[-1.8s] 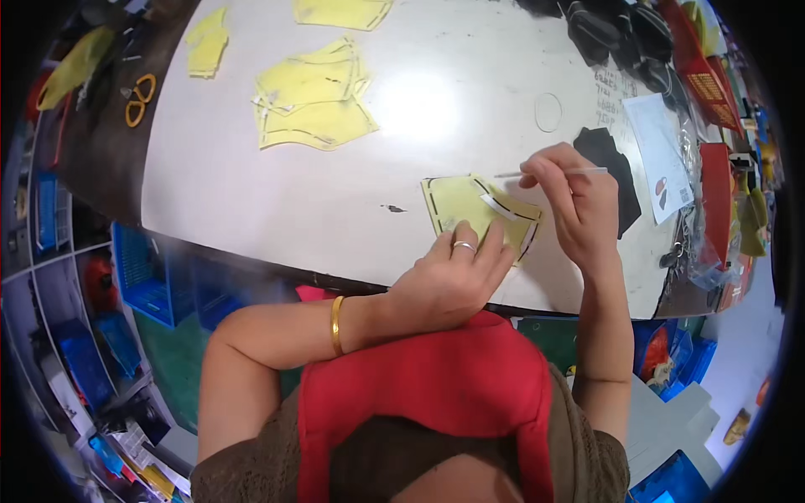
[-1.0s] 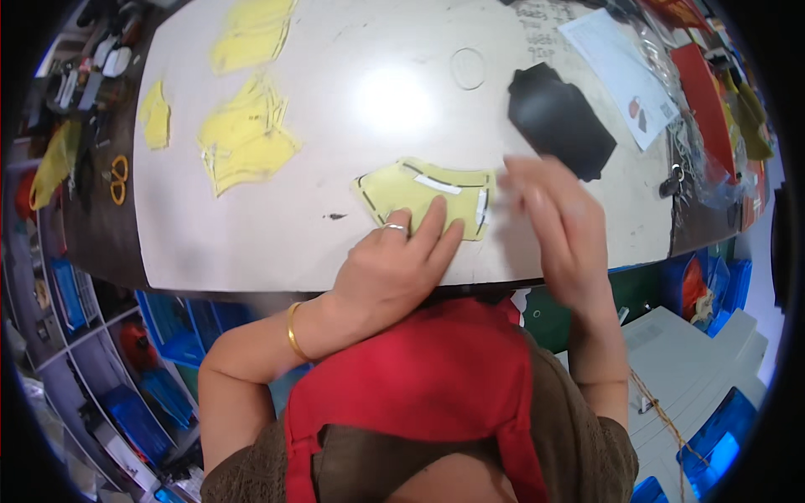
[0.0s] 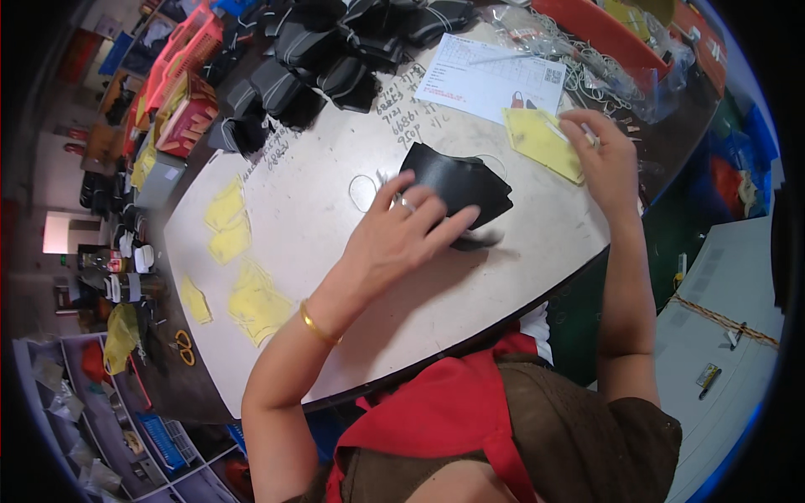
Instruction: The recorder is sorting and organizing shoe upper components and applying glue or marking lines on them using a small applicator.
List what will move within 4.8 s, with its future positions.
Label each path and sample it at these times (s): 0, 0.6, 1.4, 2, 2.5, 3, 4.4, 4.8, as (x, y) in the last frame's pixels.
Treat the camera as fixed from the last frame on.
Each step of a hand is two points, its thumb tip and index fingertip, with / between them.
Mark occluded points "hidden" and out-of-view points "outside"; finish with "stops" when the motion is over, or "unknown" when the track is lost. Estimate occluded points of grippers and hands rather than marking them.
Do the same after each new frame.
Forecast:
thin silver marking pen: (572, 130) (445, 177) (426, 203) (369, 238) (409, 336) (448, 269) (492, 250) (469, 230)
stack of black leather pieces: (458, 186) (356, 214) (389, 258) (324, 283) (353, 314) (315, 277) (275, 351) hidden
white rubber band: (364, 192) (364, 192) (364, 192) (353, 252) (345, 309) (386, 256) (280, 353) hidden
left hand: (428, 230)/(468, 208) (372, 230)/(346, 213) (387, 273)/(359, 239) (311, 287)/(320, 257) (364, 314)/(360, 285) (315, 284)/(315, 258) (271, 360)/(261, 341) (270, 455)/(263, 469)
right hand: (565, 122)/(569, 114) (440, 214)/(454, 180) (391, 203)/(373, 210) (366, 251)/(364, 249) (384, 338)/(357, 328) (462, 217)/(424, 178) (508, 209)/(499, 244) (473, 183)/(468, 222)

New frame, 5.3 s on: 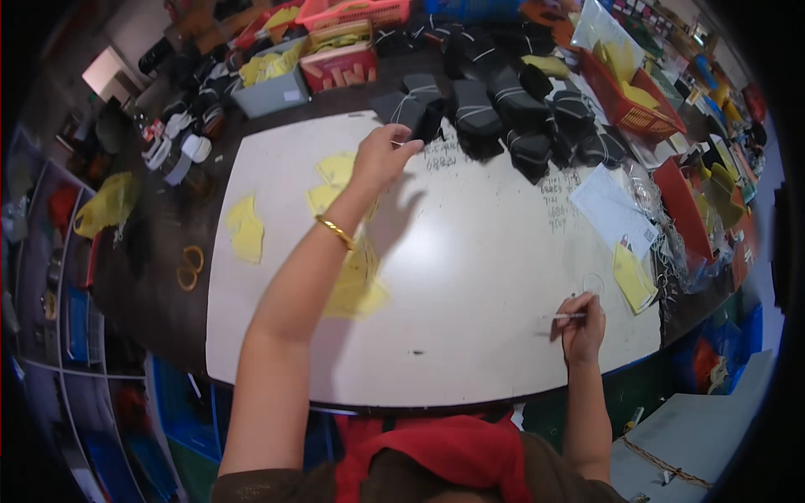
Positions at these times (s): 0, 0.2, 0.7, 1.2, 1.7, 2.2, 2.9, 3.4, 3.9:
thin silver marking pen: (570, 316) (563, 325) (554, 333) (536, 344) (544, 343) (538, 321) (540, 305) (516, 306) hidden
small banded bundle of black pieces: (400, 113) (395, 110) (398, 113) (333, 133) stops
thick stack of black leather pieces: (424, 93) (424, 93) (424, 93) (426, 93) (419, 91) (488, 303) (506, 285) (503, 286) (478, 283)
white rubber band: hidden (420, 93) (420, 93) (422, 91) (414, 80) (508, 292) (496, 287) (501, 289) (478, 277)
left hand: (420, 147)/(407, 132) (443, 123)/(393, 100) (403, 121)/(384, 103) (421, 109)/(413, 80) (395, 122)/(395, 95) (460, 310)/(482, 308) (490, 323)/(494, 270) (479, 325)/(485, 269) (469, 293)/(459, 269)
right hand: (598, 294)/(572, 312) (591, 301)/(566, 322) (574, 312)/(553, 334) (546, 330)/(531, 345) (564, 317)/(541, 344) (520, 312)/(517, 280) (516, 302)/(521, 294) (509, 295)/(516, 291) (514, 279)/(512, 275)

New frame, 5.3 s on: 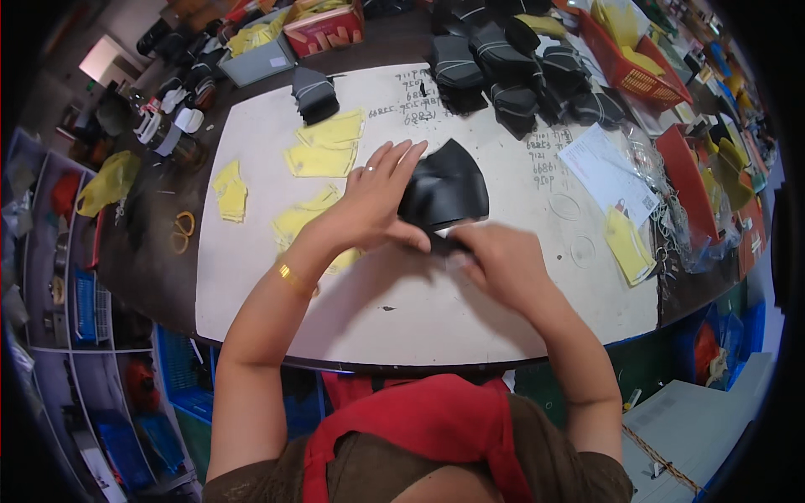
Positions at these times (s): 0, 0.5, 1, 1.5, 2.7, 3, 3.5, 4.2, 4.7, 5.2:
thin silver marking pen: (460, 258) hidden hidden hidden hidden hidden (584, 276) (584, 268) stops
thick stack of black leather pieces: (445, 186) (437, 183) (437, 183) (437, 183) (458, 181) (453, 177) (459, 173) (463, 170) (465, 166) (481, 165)
fanned stack of black leather pieces: (443, 245) (444, 260) (475, 260) (471, 257) (569, 262) (562, 260) (546, 269) stops
left hand: (422, 229)/(420, 142) (443, 295)/(434, 258) (449, 276)/(462, 243) (429, 262)/(444, 237) (449, 224)/(446, 158) (436, 215)/(425, 136) (448, 182)/(436, 157) (446, 175)/(429, 152) (443, 180)/(421, 152) (445, 183)/(425, 155)
right hand: (463, 264)/(460, 231) (470, 285)/(472, 253) (471, 275)/(474, 253) (467, 274)/(474, 245) (587, 271)/(575, 248) (576, 272)/(561, 249) (555, 284)/(544, 257) (551, 275)/(540, 257) (552, 275)/(540, 256) (548, 281)/(536, 254)

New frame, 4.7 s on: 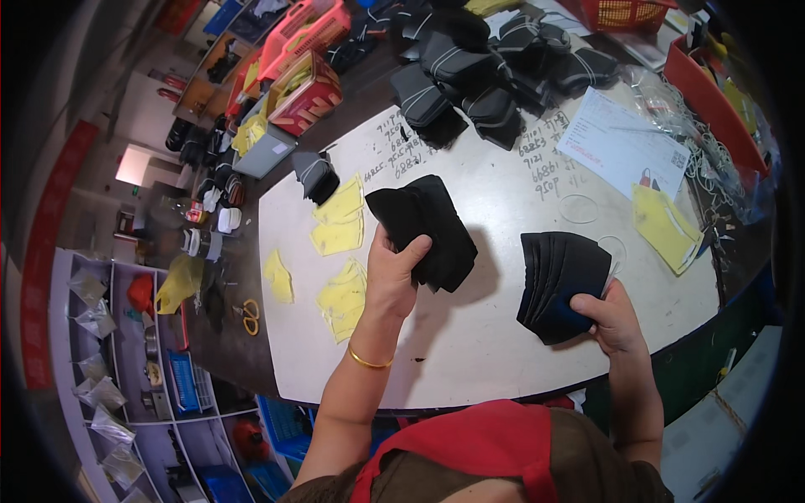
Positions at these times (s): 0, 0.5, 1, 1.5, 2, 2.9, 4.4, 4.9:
thin silver marking pen: (611, 277) (611, 277) (610, 275) hidden hidden (419, 316) (400, 244) (401, 308)
thick stack of black leather pieces: (425, 231) (429, 232) (429, 235) (440, 235) (454, 203) (440, 224) stops
fanned stack of black leather pieces: (563, 285) (562, 288) (562, 288) (566, 277) (563, 243) hidden hidden hidden
yellow template with dark smudge: (348, 319) (348, 319) (348, 319) (348, 319) (352, 321) (357, 324) (358, 366) (363, 361)
yellow template with taped ends: (341, 290) (341, 290) (341, 290) (341, 290) (341, 290) (359, 289) (345, 269) (343, 275)
left hand: (432, 235)/(413, 208) (432, 239)/(418, 209) (434, 239)/(416, 209) (440, 229)/(424, 195) (477, 240)/(459, 169) (365, 317)/(347, 274) (357, 354)/(360, 343) (363, 331)/(343, 301)
right hand: (571, 299)/(563, 274) (569, 305)/(559, 273) (568, 303)/(559, 269) (576, 299)/(568, 260) (567, 287)/(570, 243) (420, 317)/(405, 309) (378, 245)/(385, 244) (398, 316)/(386, 293)

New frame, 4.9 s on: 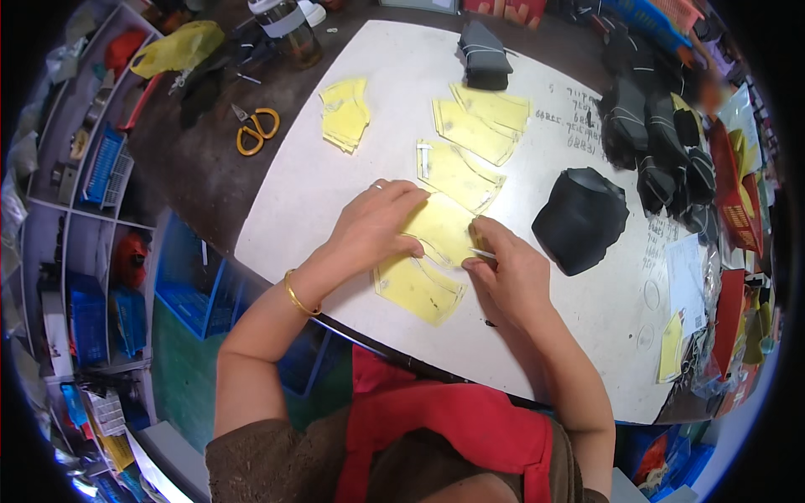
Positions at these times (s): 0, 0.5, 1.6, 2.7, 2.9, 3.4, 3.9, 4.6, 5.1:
thin silver marking pen: (484, 254) (488, 222) hidden (574, 341) (613, 332) (588, 313) (571, 321) (586, 309) (546, 324)
plain yellow slotted template: (443, 229) (446, 227) (432, 215) stops
yellow slotted template with one tape patch: hidden (449, 255) (668, 260) (535, 363) (571, 326) (545, 332) (537, 331) (539, 325) (517, 314)
single black leather piece: hidden hidden hidden (556, 322) (534, 341) (514, 307) hidden hidden hidden
left hand: (417, 245)/(423, 198) (413, 246)/(438, 202) (549, 257)/(580, 249) (514, 354)/(541, 344) (502, 358)/(521, 349) (500, 351)/(513, 343) (502, 355)/(520, 344) (507, 349)/(538, 339) (521, 377)/(534, 349)
right hand: (474, 259)/(480, 228) (472, 258)/(482, 222) (666, 291)/(660, 282) (556, 349)/(550, 335) (598, 326)/(593, 314) (570, 316)/(567, 305) (562, 318)/(562, 308) (574, 327)/(578, 312) (524, 328)/(528, 327)

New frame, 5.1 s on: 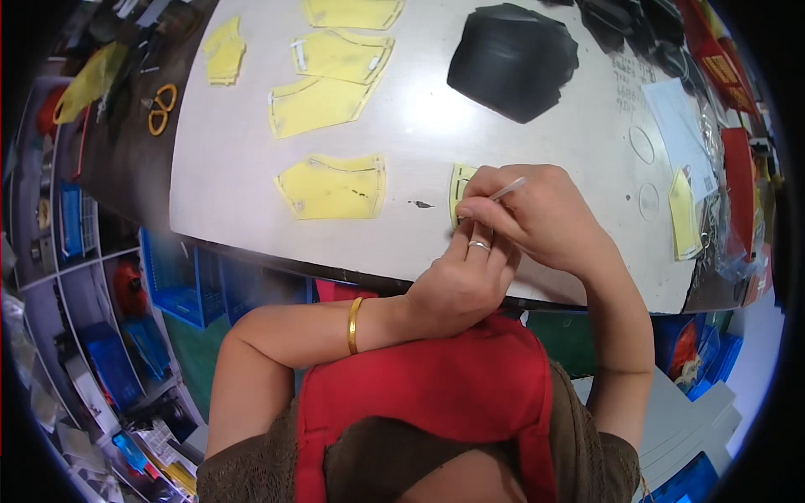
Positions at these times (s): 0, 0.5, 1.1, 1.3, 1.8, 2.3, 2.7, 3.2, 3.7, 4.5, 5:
thin silver marking pen: (503, 192) (540, 185) (579, 177) (538, 173) (632, 206) (561, 202) (545, 202) (580, 199) (509, 189) (618, 183) (662, 183)
yellow slotted template with one tape patch: (468, 191) (498, 202) (505, 200) (507, 202) (569, 198) (510, 212) (507, 212) (512, 210) (476, 194) (512, 208) (628, 177)
single black leather piece: hidden hidden hidden hidden (504, 210) (466, 183) (515, 246) hidden hidden hidden hidden
left hand: (498, 270)/(504, 231) (506, 260)/(517, 229) (495, 244)/(511, 226) (491, 237)/(508, 225) (467, 252)/(486, 240) (459, 248)/(473, 236) (467, 246)/(488, 229) (475, 248)/(507, 224) (491, 274)/(503, 237) (494, 258)/(515, 240) (478, 143)/(492, 120)
right hand: (473, 203)/(481, 202) (522, 170)/(540, 179) (574, 184)/(569, 182) (549, 185)/(552, 182) (615, 183)/(614, 180) (536, 189)/(541, 185) (535, 189)/(542, 177) (567, 203)/(578, 191) (483, 178)/(493, 176) (565, 235)/(559, 244) (656, 180)/(653, 175)

